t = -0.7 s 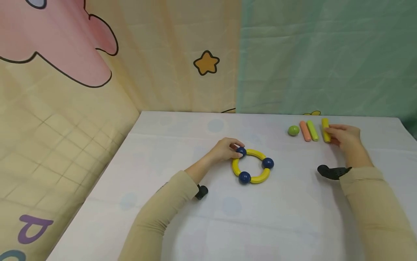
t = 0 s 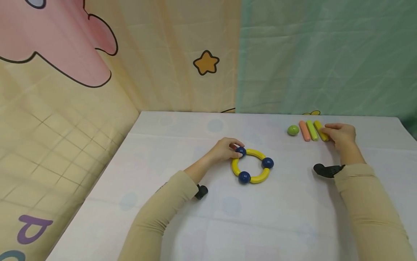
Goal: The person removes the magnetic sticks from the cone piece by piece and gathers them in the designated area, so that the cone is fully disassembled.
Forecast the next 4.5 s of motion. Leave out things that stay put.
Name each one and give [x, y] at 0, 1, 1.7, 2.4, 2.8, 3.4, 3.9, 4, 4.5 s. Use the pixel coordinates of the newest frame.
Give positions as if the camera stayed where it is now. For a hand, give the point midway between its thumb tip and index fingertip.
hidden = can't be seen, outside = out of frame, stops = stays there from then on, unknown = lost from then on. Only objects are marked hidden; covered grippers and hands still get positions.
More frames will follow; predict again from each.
left hand: [242, 151] [239, 151] [234, 163] [237, 163] [239, 155] stops
right hand: [321, 126] [331, 120] [308, 130] [261, 160] [251, 168] [241, 178] stops

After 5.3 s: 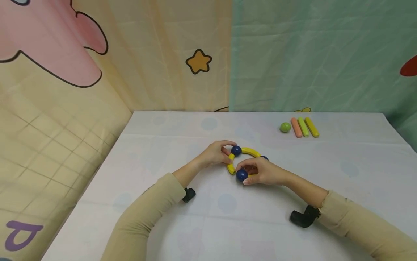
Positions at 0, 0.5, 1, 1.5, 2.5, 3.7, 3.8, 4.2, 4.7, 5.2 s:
dark blue magnetic ball: [242, 175] [243, 171] [243, 168] [247, 163] [269, 146] [286, 138] stops
right hand: [238, 177] [239, 173] [240, 171] [244, 165] [266, 145] [283, 137] stops

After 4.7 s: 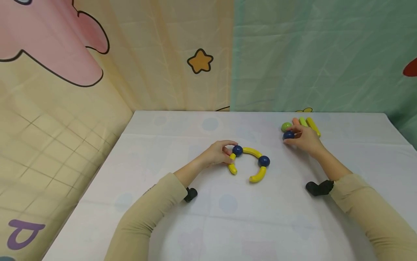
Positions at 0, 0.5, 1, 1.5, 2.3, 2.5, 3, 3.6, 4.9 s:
dark blue magnetic ball: [238, 150] [238, 150] [238, 150] [237, 150] [238, 151] [238, 150] [237, 151] [234, 154] [233, 163]
curved yellow magnetic stick: [259, 175] [259, 175] [259, 175] [259, 175] [259, 175] [259, 175] [261, 178] [269, 178] [274, 168]
curved yellow magnetic stick: [232, 165] [232, 164] [232, 165] [232, 164] [233, 165] [232, 165] [232, 165] [228, 169] [225, 178]
right hand: [286, 135] [286, 135] [287, 134] [289, 134] [268, 156] [262, 159] [259, 162] [259, 163] [264, 159]

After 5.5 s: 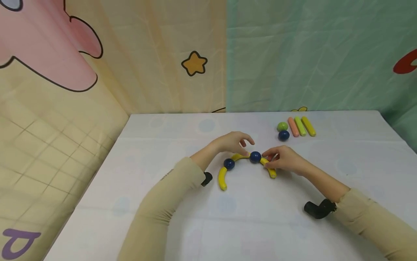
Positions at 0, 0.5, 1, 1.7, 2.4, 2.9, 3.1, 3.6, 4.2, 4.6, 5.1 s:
curved yellow magnetic stick: [269, 167] [270, 168] [269, 168] [269, 168] [269, 168] [276, 168] [277, 168] [279, 165] [279, 163] [278, 161] [273, 152]
left hand: [250, 150] [257, 153] [259, 156] [257, 157] [257, 157] [257, 157] [257, 158] [254, 156] [237, 156] [232, 162] [231, 163]
right hand: [263, 162] [263, 163] [262, 162] [262, 164] [262, 164] [270, 163] [271, 161] [273, 158] [274, 156] [272, 154] [267, 146]

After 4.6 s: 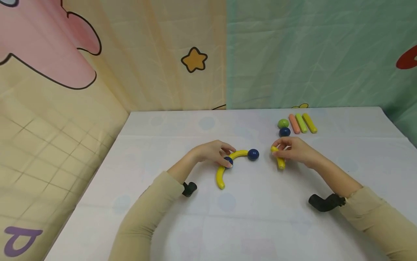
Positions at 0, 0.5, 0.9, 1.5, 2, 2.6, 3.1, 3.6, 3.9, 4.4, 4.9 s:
curved yellow magnetic stick: [280, 159] [274, 150] [263, 137] [253, 128] [248, 128] stops
right hand: [273, 152] [268, 144] [259, 131] [249, 123] [245, 124] [243, 125] [244, 123] [251, 125] [254, 134] [253, 149] [251, 155]

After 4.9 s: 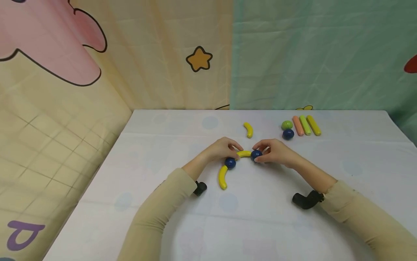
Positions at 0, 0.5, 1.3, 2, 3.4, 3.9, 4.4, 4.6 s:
dark blue magnetic ball: [256, 155] [256, 156] [263, 156] [274, 132] [271, 129] stops
right hand: [254, 155] [253, 157] [260, 157] [271, 132] [269, 127] [269, 127] [273, 126] [272, 127]

